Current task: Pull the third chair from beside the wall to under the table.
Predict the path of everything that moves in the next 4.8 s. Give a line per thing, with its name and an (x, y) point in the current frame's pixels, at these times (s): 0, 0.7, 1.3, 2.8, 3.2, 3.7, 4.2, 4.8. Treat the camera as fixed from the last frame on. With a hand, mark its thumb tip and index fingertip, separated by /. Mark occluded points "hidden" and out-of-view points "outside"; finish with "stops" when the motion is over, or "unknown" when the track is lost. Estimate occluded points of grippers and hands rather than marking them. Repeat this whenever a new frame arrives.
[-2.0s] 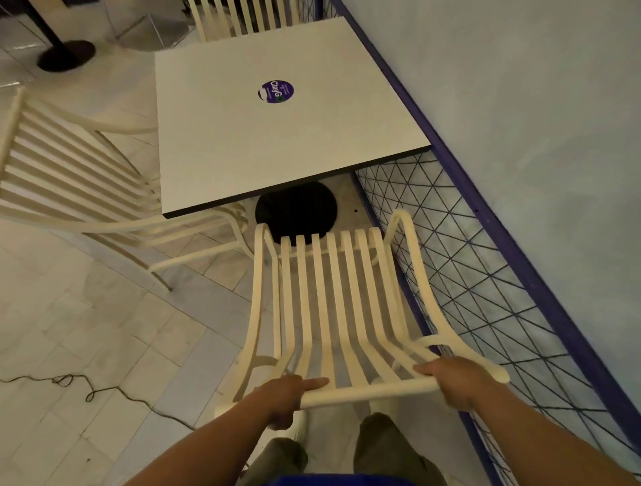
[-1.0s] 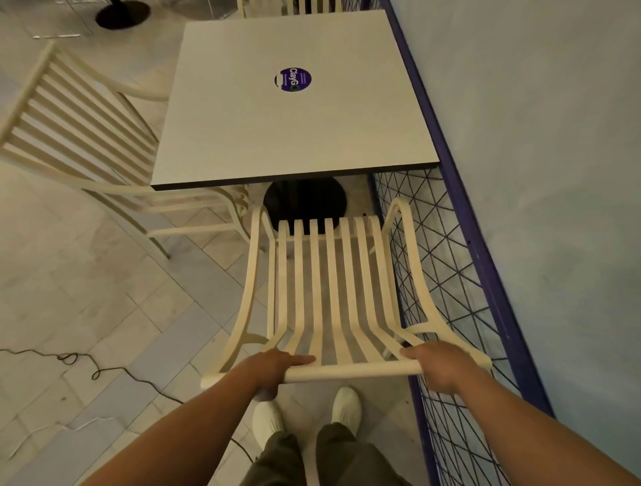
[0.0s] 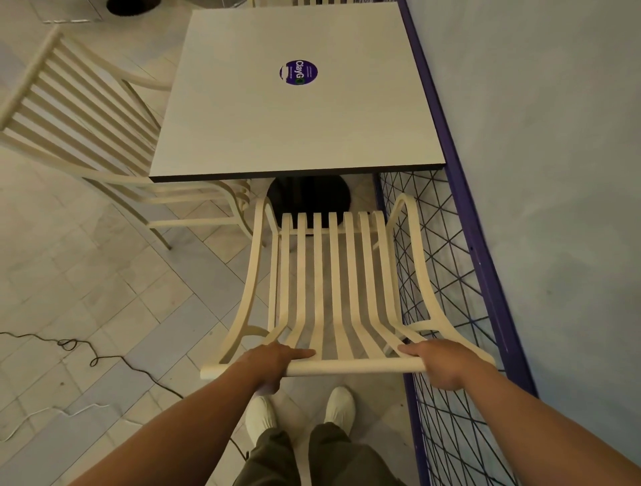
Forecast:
cream slatted armchair: (338, 296) (339, 282) (340, 283) (343, 281) (341, 273) stops
left hand: (278, 382)/(311, 347) (284, 358)/(315, 327) (284, 360)/(316, 327) (287, 356)/(318, 323) (288, 341)/(319, 311) (282, 331)/(314, 304) (285, 337)/(316, 308) (307, 345)/(313, 305)
right hand: (434, 371)/(398, 342) (434, 345)/(397, 320) (420, 350)/(399, 322) (428, 343)/(399, 319) (426, 326)/(397, 305) (420, 321)/(393, 301) (422, 323)/(395, 302) (386, 336)/(383, 301)

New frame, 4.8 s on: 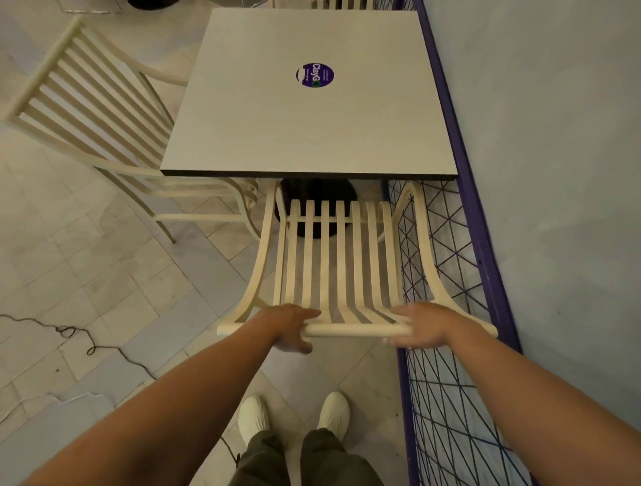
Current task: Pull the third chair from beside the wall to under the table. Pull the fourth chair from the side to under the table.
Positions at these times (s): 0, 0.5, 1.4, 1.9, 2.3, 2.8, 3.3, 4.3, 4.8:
cream slatted armchair: (346, 273) (201, 191) stops
cream slatted armchair: (125, 143) (125, 143) (125, 143) (125, 143) (125, 143) (125, 143) (125, 143) (132, 104) (134, 99)
left hand: (310, 347)/(318, 307) (255, 344)/(251, 305) outside outside outside outside (6, 19)/(41, 18) (73, 49)/(86, 63) (87, 45)/(95, 65)
right hand: (390, 343)/(389, 308) (270, 327)/(281, 296) outside/(16, 275) outside outside outside (15, 34)/(53, 42) (44, 100)/(66, 103) (52, 102)/(74, 104)

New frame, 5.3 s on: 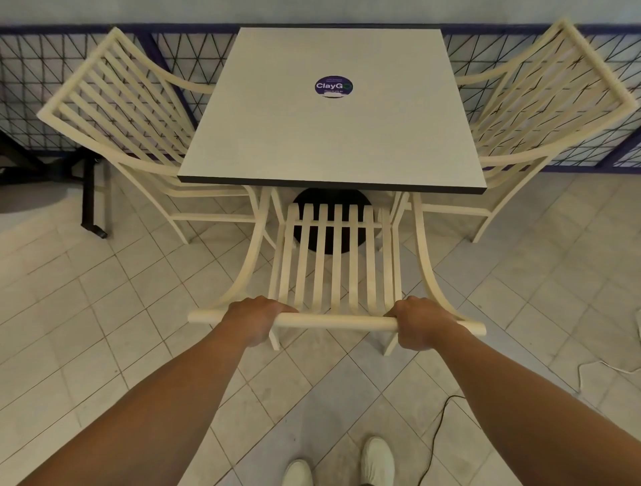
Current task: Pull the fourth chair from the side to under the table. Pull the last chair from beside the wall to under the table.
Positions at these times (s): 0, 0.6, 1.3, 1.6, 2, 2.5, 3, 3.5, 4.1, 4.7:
left hand: (258, 322)/(297, 306) (259, 312)/(298, 296) (254, 311)/(293, 298) (252, 313)/(293, 299) (254, 315)/(295, 300) (273, 323)/(294, 292) (303, 298)/(298, 266) (289, 290)/(292, 256) (3, 380)/(25, 317) outside
right hand: (403, 335)/(383, 318) (400, 325)/(384, 307) (394, 328)/(378, 309) (392, 327)/(378, 309) (397, 329)/(381, 310) (390, 329)/(380, 317) (369, 300)/(382, 274) (361, 278)/(378, 254) (87, 327)/(136, 284) outside

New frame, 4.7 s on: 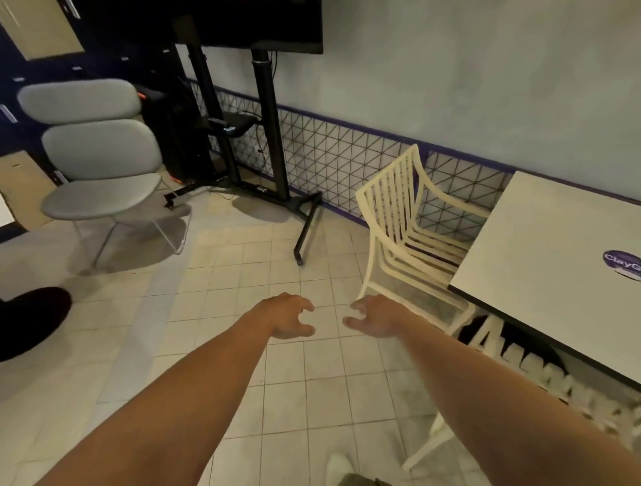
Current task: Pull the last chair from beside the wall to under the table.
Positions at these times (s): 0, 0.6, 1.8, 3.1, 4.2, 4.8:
cream slatted armchair: (416, 235) (416, 235) (416, 235) (416, 220) (422, 224) (431, 227)
left hand: (316, 330)/(313, 307) (276, 242)/(281, 233) (321, 148)/(332, 148) (394, 159)/(403, 171) (407, 160)/(408, 175) (415, 162)/(417, 174)
right hand: (341, 319)/(354, 304) (299, 242)/(315, 242) (327, 156)/(339, 166) (371, 187)/(378, 191) (377, 187)/(386, 191) (387, 187)/(395, 191)

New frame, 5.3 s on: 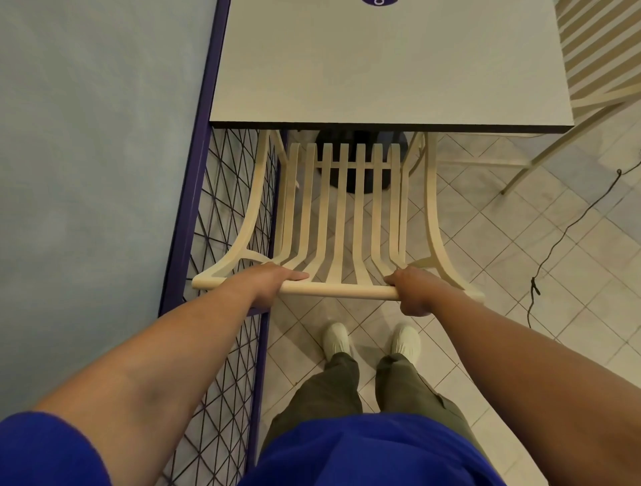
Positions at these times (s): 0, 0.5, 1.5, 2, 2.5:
left hand: (260, 300)/(309, 273) (265, 293)/(306, 270) (343, 287)/(328, 262) (466, 270)/(421, 250) (581, 327)/(509, 319)
right hand: (403, 305)/(388, 289) (402, 304)/(387, 290) (367, 271)/(372, 252) (469, 246)/(445, 227) (556, 290)/(505, 265)

